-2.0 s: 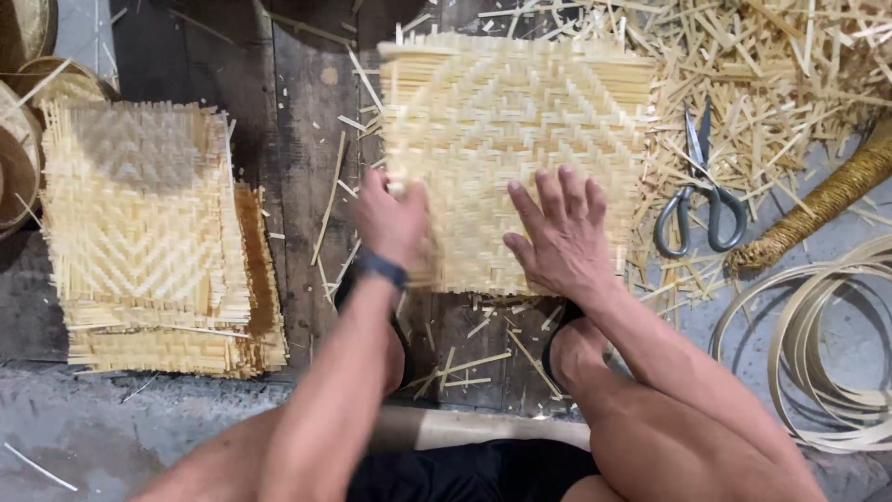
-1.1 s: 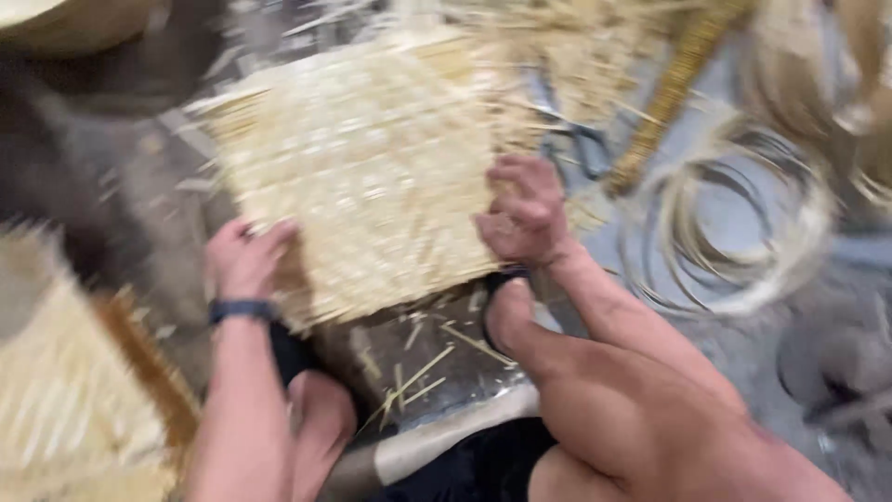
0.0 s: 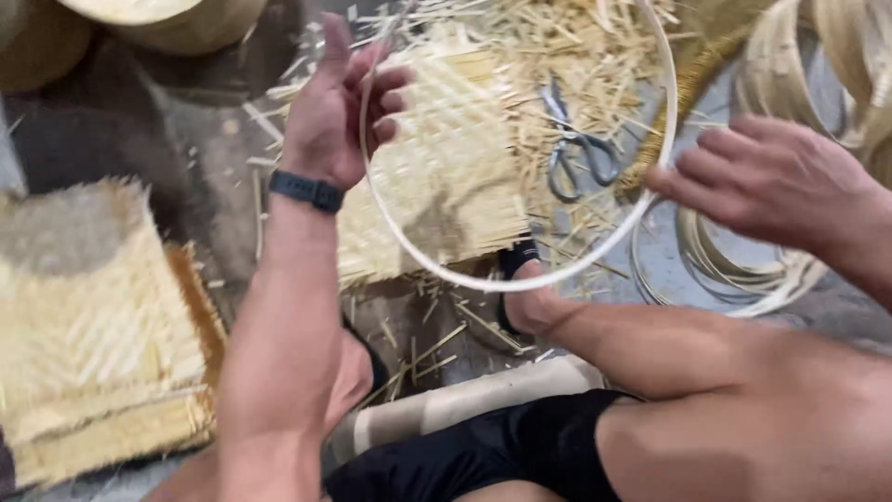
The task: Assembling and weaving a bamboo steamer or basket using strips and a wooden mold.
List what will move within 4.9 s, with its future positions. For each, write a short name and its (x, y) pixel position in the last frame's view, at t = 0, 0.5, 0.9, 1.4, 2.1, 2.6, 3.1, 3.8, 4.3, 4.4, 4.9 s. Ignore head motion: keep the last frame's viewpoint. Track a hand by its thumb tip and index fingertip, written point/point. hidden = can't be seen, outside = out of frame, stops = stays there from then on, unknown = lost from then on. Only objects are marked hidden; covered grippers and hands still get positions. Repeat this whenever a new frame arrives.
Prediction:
woven bamboo mat (tray base): (425, 167) (425, 167) (425, 167) (425, 167) (425, 167) (425, 167) (432, 169) (432, 180) (424, 191) (425, 193) (421, 199)
thin bamboo hoop: (519, 132) (438, 112) (409, 148) (416, 164) (423, 168) (422, 177) (432, 182) (431, 187) (423, 199) stops
left hand: (327, 37)/(377, 62) (267, 118)/(294, 136) (301, 166)/(299, 155) (324, 184)/(315, 171) (335, 197)/(326, 190) (334, 202)/(326, 196) (409, 71)/(409, 65) (411, 77)/(417, 70) (411, 76)/(404, 103) (409, 82)/(402, 105) (358, 101)/(347, 141)
right hand: (700, 179)/(662, 166) (583, 35)/(556, 62) (500, 123)/(501, 106) (497, 134)/(500, 121) (501, 127)/(505, 123) (504, 132)/(510, 131) (403, 272)/(398, 214) (431, 154)/(421, 133) (435, 71)/(435, 89) (452, 75)/(463, 85) (480, 109)/(483, 122)

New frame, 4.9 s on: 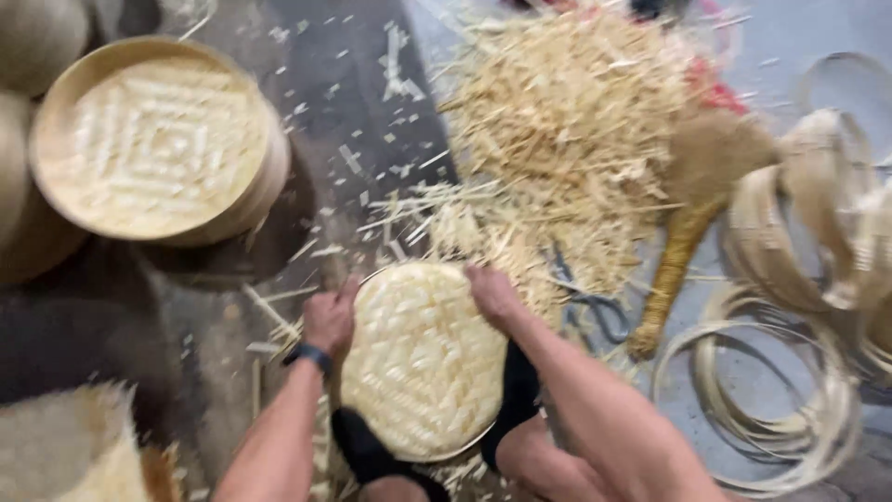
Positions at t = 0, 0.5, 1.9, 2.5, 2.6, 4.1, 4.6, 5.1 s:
woven bamboo mat (tray base): (421, 360) (413, 323) (412, 387) (416, 364) (418, 355) (421, 367) (420, 365) (426, 361)
thin bamboo hoop: (421, 361) (414, 327) (412, 387) (416, 364) (418, 355) (421, 367) (420, 365) (426, 361)
round wooden mold: hidden hidden (417, 386) (426, 364) (426, 357) (425, 367) (423, 366) (428, 361)
large grey-handled scissors: (580, 296) (580, 296) (548, 319) (557, 343) (539, 336) (481, 305) (500, 328) (564, 321)
left hand: (355, 280)/(345, 313) (290, 348)/(295, 353) (381, 373)/(323, 371) (463, 331)/(382, 329) (476, 351)/(405, 320) (450, 424)/(449, 344) (474, 377)/(420, 335) (493, 353)/(459, 321)
right hand: (471, 272)/(475, 279) (538, 239)/(537, 241) (546, 337)/(548, 329) (552, 371)/(573, 357) (541, 356)/(558, 335) (504, 325)/(515, 295) (519, 345)/(533, 326) (569, 343)/(540, 351)

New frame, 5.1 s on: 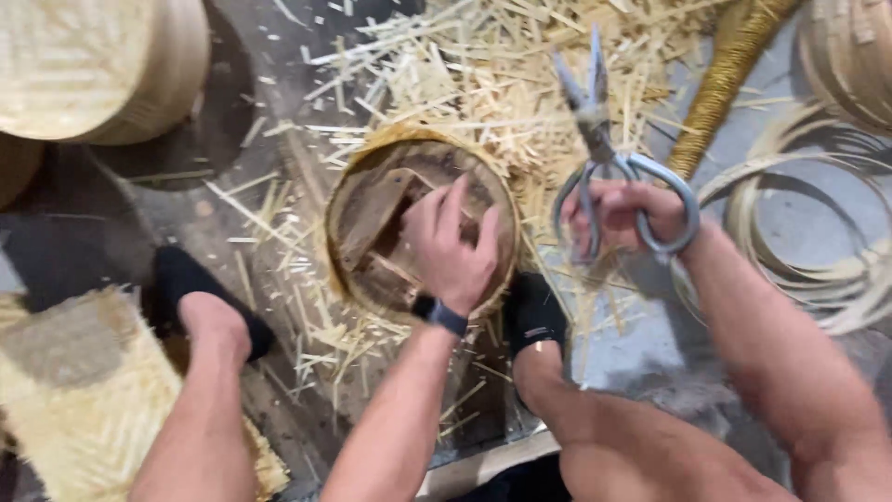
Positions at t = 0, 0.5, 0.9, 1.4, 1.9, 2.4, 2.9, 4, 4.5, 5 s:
large grey-handled scissors: (608, 167) (635, 206) (620, 201) (611, 219) (520, 160) (509, 159) (528, 163) (513, 155) (510, 154) (492, 153)
left hand: (508, 213)/(467, 174) (498, 84)/(489, 98) (584, 204)/(588, 202) (478, 189)/(449, 175) (492, 254)/(455, 247) (483, 248)/(430, 205) (481, 273)/(446, 212) (484, 230)/(399, 194) (486, 257)/(432, 190) (478, 283)/(458, 205)
right hand: (611, 197)/(576, 205) (654, 265)/(584, 259) (643, 258)/(575, 260) (595, 243)/(608, 237) (541, 173)/(562, 154) (526, 173)/(551, 155) (549, 171)/(572, 162) (532, 165)/(552, 134) (520, 166)/(557, 143) (514, 172)/(543, 135)

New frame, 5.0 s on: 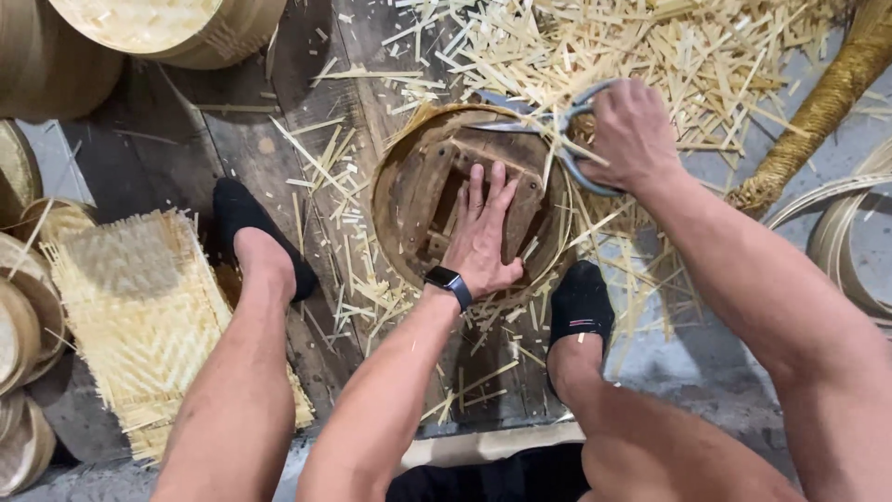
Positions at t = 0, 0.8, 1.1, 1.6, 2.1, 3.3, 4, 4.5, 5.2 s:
woven bamboo mat (tray base): (471, 204) (469, 199) (473, 201) (475, 198) (480, 207) (473, 214) (476, 214) (479, 219) (512, 162)
thin bamboo hoop: (471, 204) (469, 199) (473, 201) (475, 198) (480, 207) (473, 214) (476, 214) (479, 219) (512, 162)
round wooden mold: (471, 205) (469, 199) (475, 198) (476, 195) (483, 202) (494, 205) stops
large grey-handled scissors: (555, 125) (605, 139) (589, 134) (585, 128) (589, 122) (667, 160) (672, 152) stops
left hand: (520, 264)/(513, 179) (548, 228)/(484, 174) (544, 240)/(489, 177) (526, 272)/(501, 192) (505, 293)/(507, 209) (507, 230)/(489, 210) (520, 122)/(500, 123) (390, 173)/(388, 170) (452, 242)/(444, 245)
right hand: (575, 149)/(615, 112) (612, 161)/(642, 128) (601, 145)/(625, 127) (612, 135)/(634, 129) (606, 130)/(634, 131) (655, 180)/(682, 181) (565, 211)/(569, 213) (569, 250)/(569, 245) (600, 214)/(605, 215)

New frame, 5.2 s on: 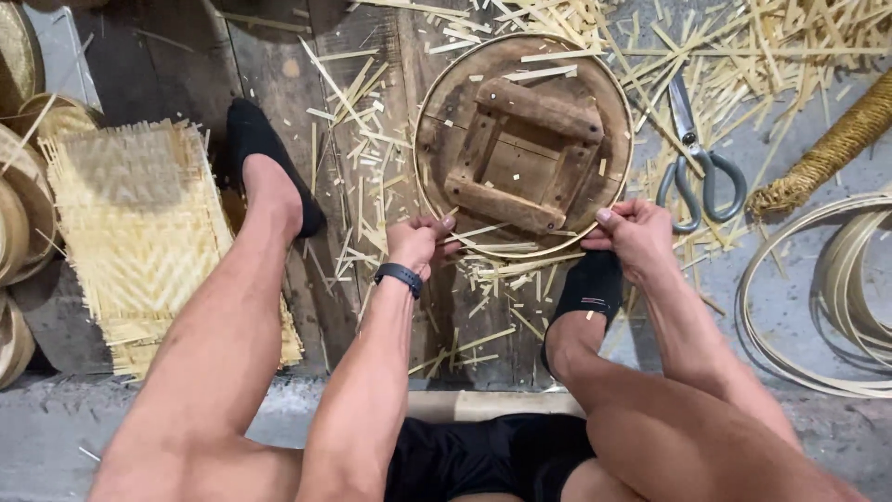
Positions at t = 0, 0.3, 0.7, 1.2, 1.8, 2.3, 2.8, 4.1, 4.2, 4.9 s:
woven bamboo mat (tray base): (523, 145) (509, 150) (486, 118) (400, 1) (494, 118) (492, 19) outside hidden hidden hidden
thin bamboo hoop: (523, 145) (509, 150) (489, 123) (400, 1) (494, 118) (492, 19) outside hidden hidden hidden
round wooden mold: (523, 148) (512, 157) (521, 160) (568, 180) (480, 161) stops
square woven bamboo mat: (139, 223) (139, 223) (139, 223) (139, 223) (139, 223) (139, 223) (139, 223) (28, 245) (114, 257) outside
left hand: (449, 219)/(440, 221) (467, 238)/(474, 242) (437, 237)/(369, 174) outside/(239, 9) (391, 39)/(407, 44) (449, 152)/(462, 136) outside (108, 291)/(99, 292) (186, 285)/(150, 279) outside
right hand: (600, 209)/(604, 212) (516, 205)/(537, 158) (501, 178)/(498, 142) (619, 186)/(564, 190) (598, 240)/(605, 217) (575, 253)/(587, 226) (569, 261)/(583, 236) (523, 273)/(537, 277) (525, 271)/(543, 278) (546, 253)/(549, 256)

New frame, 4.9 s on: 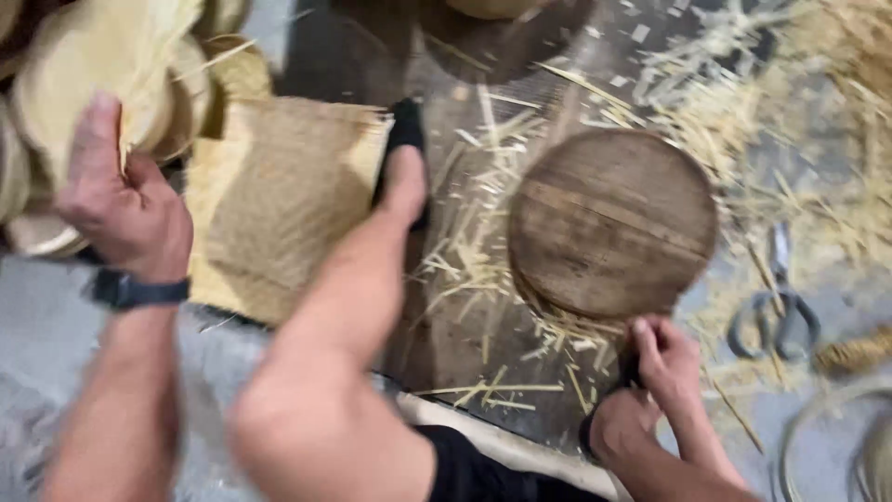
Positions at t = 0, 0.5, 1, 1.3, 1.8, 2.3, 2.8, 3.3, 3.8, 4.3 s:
square woven bamboo mat: (139, 49) (645, 234) (633, 218) (686, 225) (642, 221) (605, 214) (593, 217) (628, 239) stops
thin bamboo hoop: hidden hidden outside outside outside outside outside outside (810, 225) (651, 189)
left hand: (139, 161)/(120, 97) (552, 330)/(588, 295) (536, 212)/(522, 206) (624, 280)/(625, 278) (536, 215)/(528, 203) (528, 215)/(514, 203) (518, 214)/(479, 170) (596, 175)/(567, 132) (566, 106)/(597, 116) (517, 141)/(530, 155)
right hand: (640, 327)/(637, 332) (723, 283)/(729, 269) (648, 269)/(693, 232) (613, 275)/(638, 228) (641, 283)/(666, 239) (810, 474)/(820, 481) outside outside outside (804, 222)/(831, 185)

